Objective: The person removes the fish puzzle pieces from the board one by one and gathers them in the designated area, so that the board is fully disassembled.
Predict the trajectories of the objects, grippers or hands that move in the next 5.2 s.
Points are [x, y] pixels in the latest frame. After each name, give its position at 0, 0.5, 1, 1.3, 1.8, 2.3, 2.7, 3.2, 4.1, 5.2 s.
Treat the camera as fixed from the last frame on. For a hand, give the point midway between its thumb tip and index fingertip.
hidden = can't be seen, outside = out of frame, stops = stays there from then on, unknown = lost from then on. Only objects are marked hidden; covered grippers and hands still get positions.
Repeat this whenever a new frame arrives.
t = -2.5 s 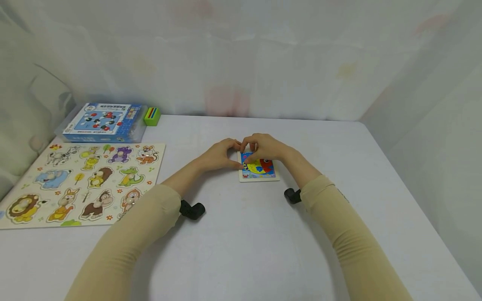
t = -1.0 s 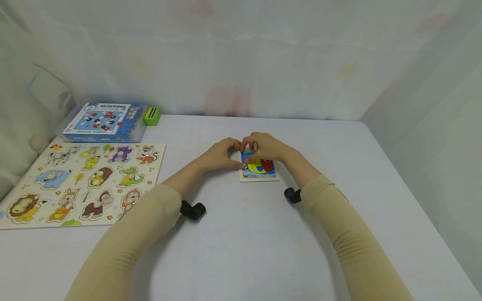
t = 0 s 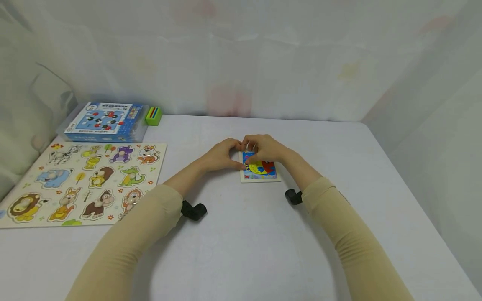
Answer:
blue corner puzzle piece: [247, 156] [247, 155] [247, 155] [247, 155] [247, 154] [248, 150] [259, 139] [282, 136] [292, 141] [291, 141]
right hand: [239, 155] [242, 153] [241, 152] [241, 152] [241, 152] [242, 148] [254, 135] [277, 132] [290, 138] [289, 137]

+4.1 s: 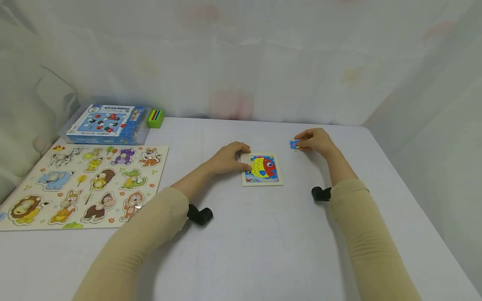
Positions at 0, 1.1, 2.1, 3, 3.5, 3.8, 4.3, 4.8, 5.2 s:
right hand: [292, 141] [291, 140] [256, 150] [251, 160] stops

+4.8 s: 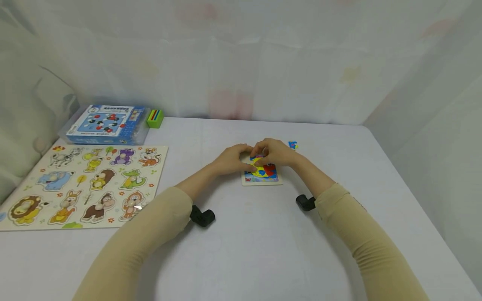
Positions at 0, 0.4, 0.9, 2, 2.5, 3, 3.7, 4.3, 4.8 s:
blue and yellow puzzle piece: [257, 160] [257, 160] [258, 159] [258, 157] [258, 150] [278, 140] [304, 138] [306, 143] [305, 145]
right hand: [248, 161] [250, 161] [250, 161] [252, 157] [256, 147] [275, 138] [303, 133] [305, 138] [305, 140]

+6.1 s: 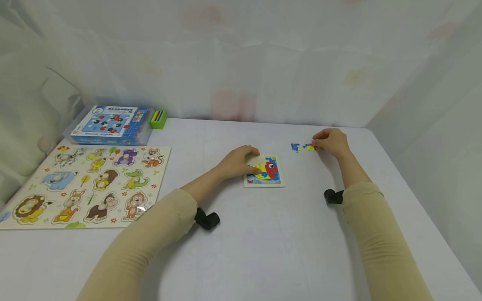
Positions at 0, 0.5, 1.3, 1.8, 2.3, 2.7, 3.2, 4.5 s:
blue and red puzzle piece: [271, 161] [271, 161] [271, 161] [271, 161] [271, 161] [271, 161] [271, 159] [296, 139]
right hand: [309, 140] [288, 142] [266, 158] [263, 163] [263, 165] [263, 164] [263, 160] [292, 136]

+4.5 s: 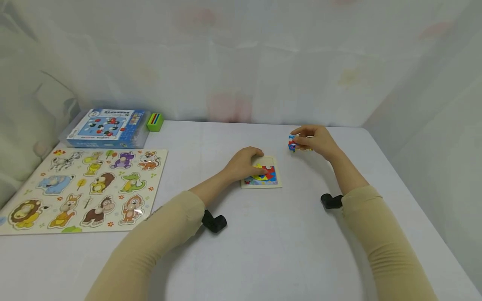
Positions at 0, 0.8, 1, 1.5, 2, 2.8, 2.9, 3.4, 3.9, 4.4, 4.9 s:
blue and red puzzle piece: [292, 140] [316, 139] [317, 142] [320, 146] stops
left hand: [260, 163] [260, 164] [260, 164] [260, 163] [260, 163] [260, 163] [260, 163] [258, 161] [247, 164] [246, 166] [246, 167]
right hand: [288, 137] [314, 136] [316, 138] [318, 143] [317, 144] [319, 141] [319, 138] [296, 137] [273, 143] [254, 155] [248, 166]

